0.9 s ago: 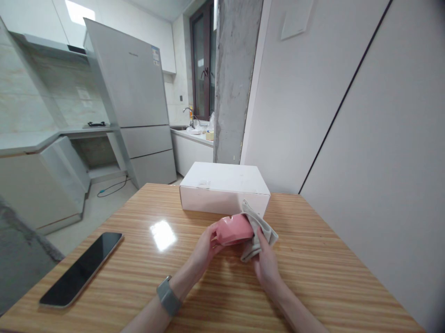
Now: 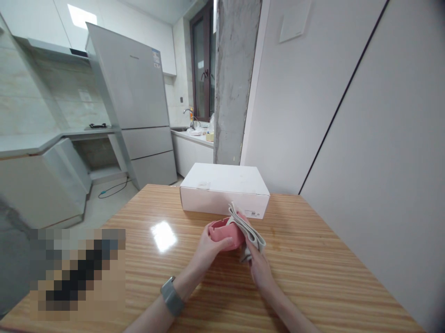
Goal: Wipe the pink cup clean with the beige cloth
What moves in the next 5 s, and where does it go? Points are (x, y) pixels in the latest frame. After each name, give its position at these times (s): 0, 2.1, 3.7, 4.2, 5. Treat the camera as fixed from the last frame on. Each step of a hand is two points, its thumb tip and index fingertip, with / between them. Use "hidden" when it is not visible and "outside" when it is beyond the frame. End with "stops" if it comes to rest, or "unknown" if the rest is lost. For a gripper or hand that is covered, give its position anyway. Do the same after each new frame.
pink faceted cup: (227, 235) (234, 253) (230, 229) (230, 229) (234, 238)
left hand: (233, 238)/(223, 222) (229, 233)/(241, 232) (230, 232)/(219, 218) (237, 243)/(218, 213) (237, 254)/(228, 217)
right hand: (246, 235)/(245, 229) (243, 246)/(238, 227) (251, 226)/(237, 224) (249, 226)/(238, 223) (252, 223)/(243, 222)

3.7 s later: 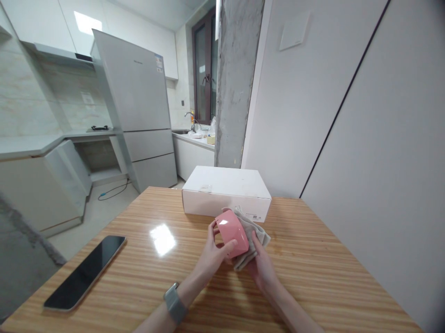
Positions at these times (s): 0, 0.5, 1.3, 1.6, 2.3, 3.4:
pink faceted cup: (232, 233) (232, 233) (236, 241) (227, 234) (255, 254) (297, 244)
beige cloth: (251, 240) (253, 238) (255, 235) (261, 234) (313, 298) (314, 298)
left hand: (233, 236)/(221, 222) (240, 247)/(220, 217) (240, 258)/(231, 220) (232, 246)/(218, 214) (261, 264)/(251, 226) (320, 253)/(298, 232)
right hand: (253, 230)/(239, 228) (252, 229)/(240, 227) (254, 227)/(244, 225) (271, 227)/(262, 224) (321, 275)/(324, 261) (325, 268)/(327, 256)

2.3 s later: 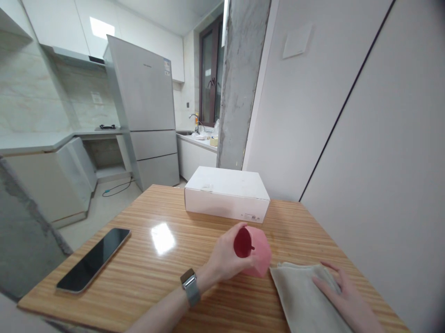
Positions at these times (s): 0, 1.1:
pink faceted cup: (252, 251) (294, 244)
left hand: (257, 260)/(249, 224) (315, 254)/(295, 233)

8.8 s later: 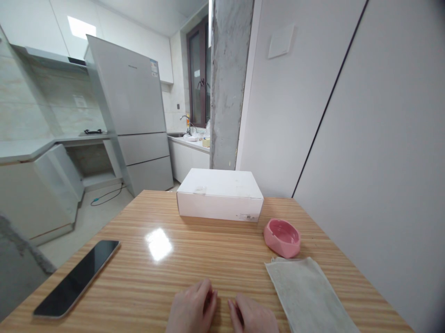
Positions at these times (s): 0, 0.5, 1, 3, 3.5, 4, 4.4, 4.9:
pink faceted cup: (282, 238) (282, 238) hidden (171, 223) stops
beige cloth: (307, 296) (307, 296) (307, 296) (259, 300) (151, 302) (146, 298) (134, 299) (134, 299)
left hand: (209, 291)/(210, 301) (289, 275)/(275, 227) unknown

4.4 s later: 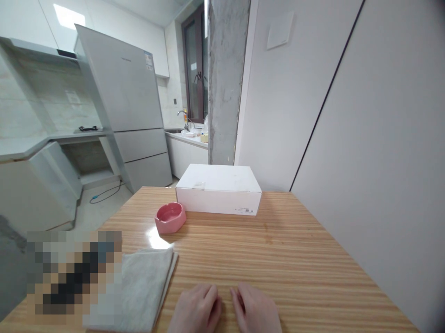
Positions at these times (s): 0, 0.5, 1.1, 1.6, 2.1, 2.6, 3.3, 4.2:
pink faceted cup: (170, 217) (170, 217) (170, 217) (170, 217) (170, 217) (182, 219) (221, 222) (220, 223)
beige cloth: (135, 289) (135, 289) (135, 289) (135, 289) (135, 289) (135, 289) (135, 289) (149, 286)
left hand: (214, 296)/(214, 308) (212, 291)/(212, 301) (211, 290)/(212, 300) (211, 294)/(212, 302) (187, 255)/(181, 219) (189, 221)/(179, 206) (227, 228)/(217, 208) (152, 313)/(162, 288)
right hand: (236, 290)/(238, 303) (238, 294)/(240, 306) (238, 293)/(239, 306) (238, 293)/(239, 306) (238, 295)/(239, 306) (238, 295)/(239, 306) (240, 295)/(239, 307) (236, 298)/(227, 313)

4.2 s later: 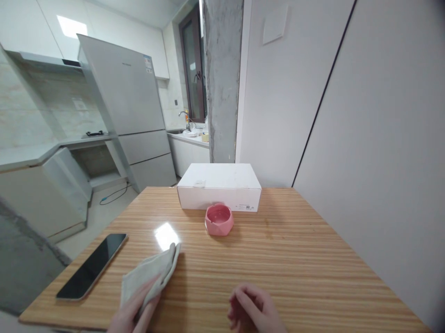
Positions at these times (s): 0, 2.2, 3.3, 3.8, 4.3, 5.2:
pink faceted cup: (219, 219) (211, 234) (218, 237) (210, 245) (217, 237) (221, 234)
beige cloth: (150, 277) (221, 225) (229, 234) (221, 243) (227, 233) (232, 235)
left hand: (156, 303)/(164, 280) (214, 215)/(222, 219) (219, 216)/(227, 215) (214, 214)/(228, 221) (217, 215)/(223, 211) (222, 223)/(233, 221)
right hand: (235, 289)/(227, 304) (220, 244)/(211, 227) (231, 254)/(221, 235) (227, 259)/(215, 244) (230, 249)/(220, 235) (235, 251)/(226, 238)

